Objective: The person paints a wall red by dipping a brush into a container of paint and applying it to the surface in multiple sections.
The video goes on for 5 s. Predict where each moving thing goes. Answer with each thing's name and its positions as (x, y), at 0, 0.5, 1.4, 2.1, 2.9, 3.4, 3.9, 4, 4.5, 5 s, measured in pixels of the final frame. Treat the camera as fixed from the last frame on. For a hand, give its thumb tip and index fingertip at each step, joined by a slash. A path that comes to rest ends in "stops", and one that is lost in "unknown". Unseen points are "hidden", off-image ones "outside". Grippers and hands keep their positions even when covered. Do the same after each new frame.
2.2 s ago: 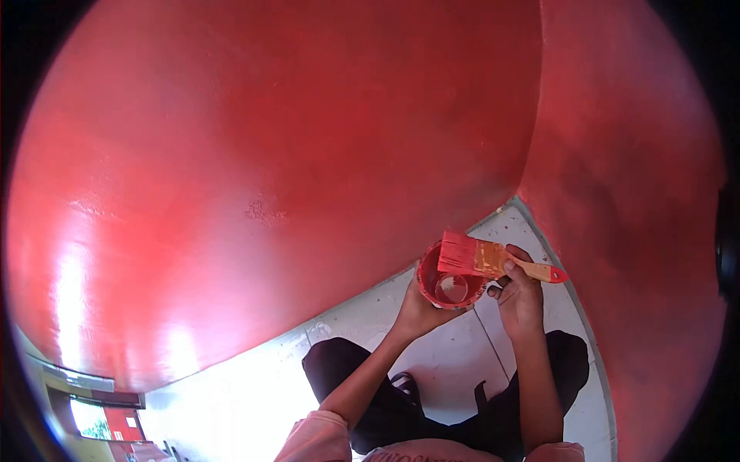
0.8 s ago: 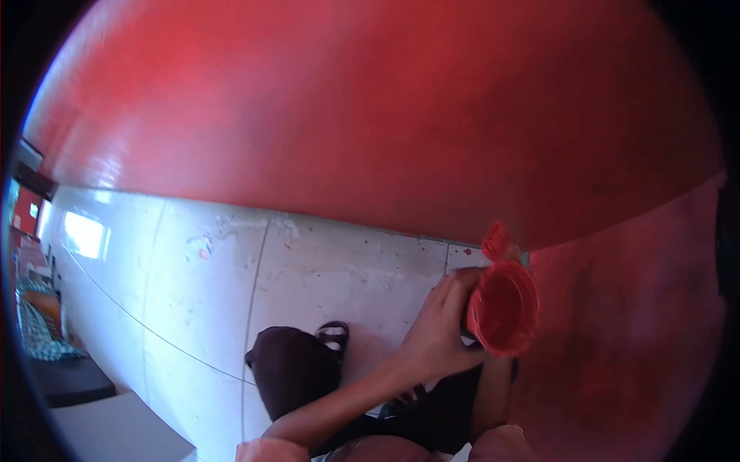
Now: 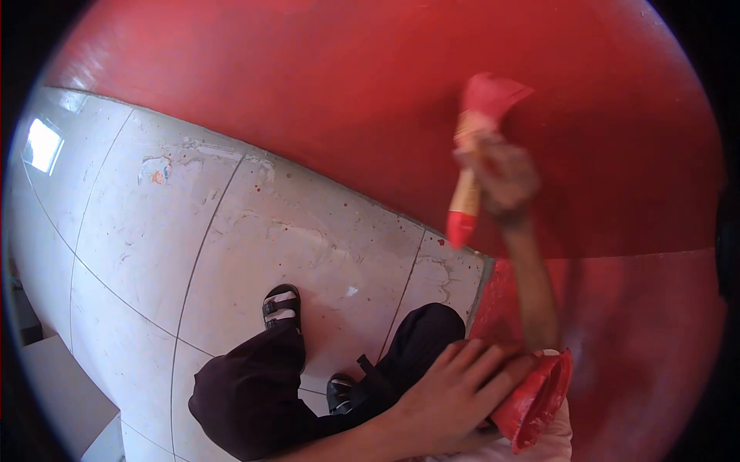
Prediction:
red paint cup: (534, 398) (557, 390) (567, 412) (581, 413) (583, 419) (583, 415) (580, 404) (581, 408) (581, 406) (572, 401)
wooden-handled paintbrush: (475, 144) (543, 124) (430, 116) (549, 119) (414, 213) (426, 206) (436, 204) (427, 216) (420, 215) (473, 198)
left hand: (500, 425)/(532, 350) (524, 408)/(556, 346) (538, 440)/(579, 369) (543, 416)/(582, 352) (547, 425)/(593, 360) (541, 419)/(586, 357) (540, 421)/(581, 351) (540, 420)/(581, 353) (540, 413)/(581, 347) (539, 427)/(580, 347)
right hand: (472, 166)/(459, 150) (512, 108)/(518, 92) (425, 113)/(423, 96) (538, 102)/(544, 82) (423, 197)/(421, 192) (433, 208)/(425, 203) (441, 207)/(434, 203) (428, 214)/(420, 209) (421, 219)/(413, 210) (474, 203)/(471, 190)

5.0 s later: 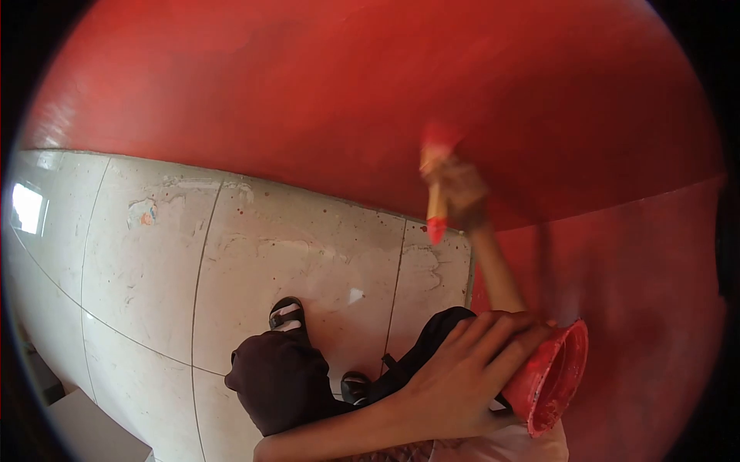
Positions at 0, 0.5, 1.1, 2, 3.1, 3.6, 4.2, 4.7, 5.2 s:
red paint cup: (547, 378) (475, 287) (482, 289) (494, 281) (373, 267) (228, 257) hidden hidden hidden
wooden-handled paintbrush: (437, 176) (573, 233) (512, 295) (531, 282) (476, 198) (533, 168) (457, 170) (552, 143) (554, 146)
left hand: (517, 403)/(546, 322) (494, 320)/(459, 259) (489, 316)/(475, 264) (498, 306)/(491, 258) (433, 315)/(330, 205) (291, 297)/(186, 248) unknown
right hand: (440, 179)/(433, 168) (575, 237)/(582, 222) (500, 307)/(502, 286) (543, 285)/(538, 274) (473, 208)/(472, 196) (522, 174)/(523, 162) (467, 167)/(464, 162) (547, 124)/(554, 113) (516, 117)/(534, 101)

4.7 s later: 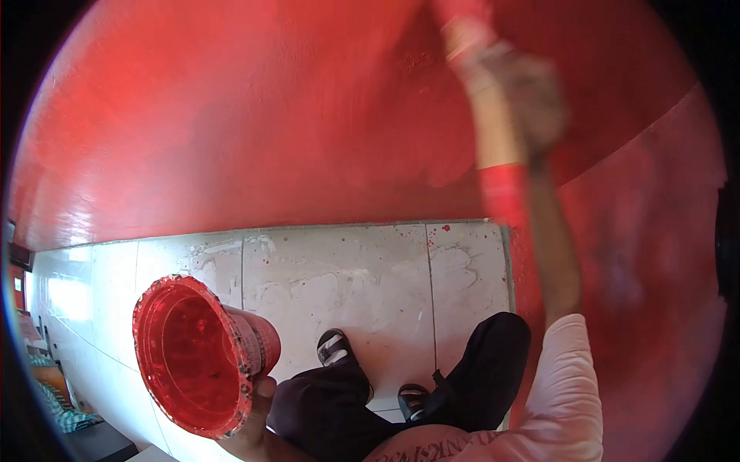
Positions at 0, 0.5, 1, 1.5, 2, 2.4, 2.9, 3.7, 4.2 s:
wooden-handled paintbrush: (487, 98) (485, 102) (367, 196) (397, 222) (427, 202) (611, 122) (494, 183) (639, 193) (534, 205)
right hand: (472, 77)/(465, 59) (424, 90)/(421, 61) (368, 193)/(355, 189) (398, 228)/(388, 224) (431, 198)/(417, 192) (506, 137)/(508, 118) (485, 176)/(481, 168) (613, 154)/(622, 146) (526, 198)/(526, 189)

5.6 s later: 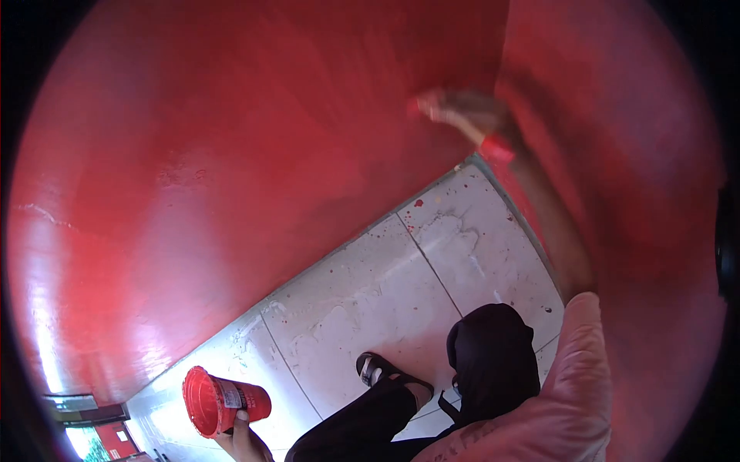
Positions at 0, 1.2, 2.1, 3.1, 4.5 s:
red paint cup: (224, 402) (415, 322) (514, 278) (264, 134) (312, 137)
wooden-handled paintbrush: (457, 121) (504, 320) (673, 313) (508, 131) (486, 120)
left hand: (237, 408)/(206, 391) (458, 346)/(385, 289) (545, 335)/(492, 226) (330, 164)/(275, 106) (359, 154)/(305, 120)
right hand: (448, 129)/(437, 114) (479, 343)/(471, 302) (648, 333)/(662, 272) (506, 104)/(507, 107) (476, 95)/(479, 96)

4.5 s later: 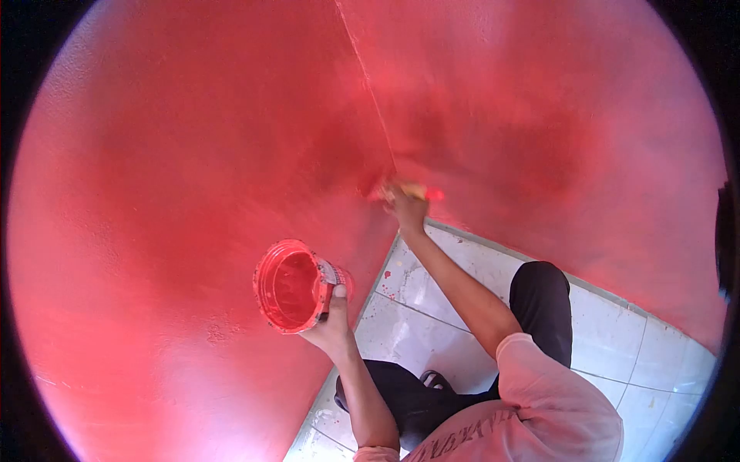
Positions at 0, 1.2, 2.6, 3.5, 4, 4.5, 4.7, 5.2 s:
red paint cup: (299, 286) (295, 293) (289, 303) (292, 301) (299, 299) stops
wooden-handled paintbrush: (405, 192) (400, 227) (382, 242) (369, 177) (405, 233) (399, 181) (419, 217) (401, 139)
left hand: (338, 284)/(286, 276) (326, 287)/(287, 285) (321, 294)/(277, 295) (319, 294)/(285, 294) (337, 296)/(291, 290) stops
right hand: (387, 178)/(390, 176) (383, 212)/(386, 206) (370, 236)/(374, 228) (353, 178)/(354, 161) (394, 226)/(397, 219) (391, 176)/(394, 168) (405, 207)/(405, 207) (398, 134)/(396, 132)

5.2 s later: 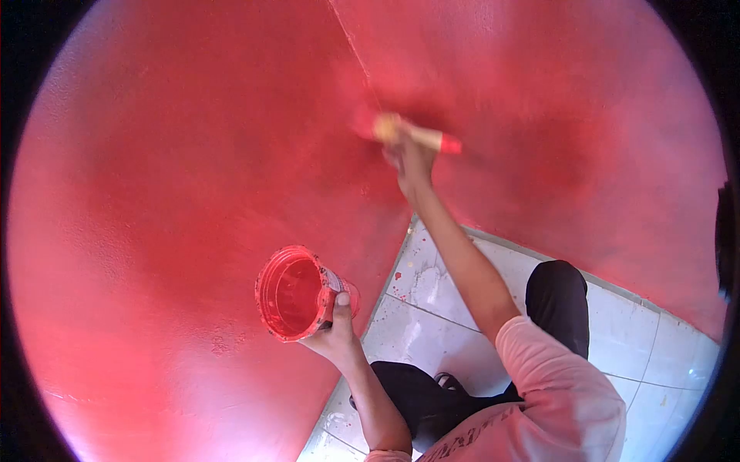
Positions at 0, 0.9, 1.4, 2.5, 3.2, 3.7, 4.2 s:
red paint cup: (302, 293) (306, 295) (307, 293) (303, 282) (298, 342) (299, 343) (309, 327)
wooden-handled paintbrush: (405, 132) (420, 192) (391, 70) (403, 17) (428, 183) (431, 163) (433, 214)
left hand: (339, 292)/(290, 285) (349, 296)/(291, 286) (349, 294)/(297, 283) (351, 286)/(291, 271) (350, 340)/(270, 338) (353, 343)/(278, 341) (366, 329)/(284, 320)
right hand: (401, 126)/(400, 125) (409, 185)/(411, 184) (386, 70)/(394, 61) (394, 16)/(403, 10) (423, 179)/(426, 177) (425, 164)/(427, 158) (424, 208)/(428, 203)

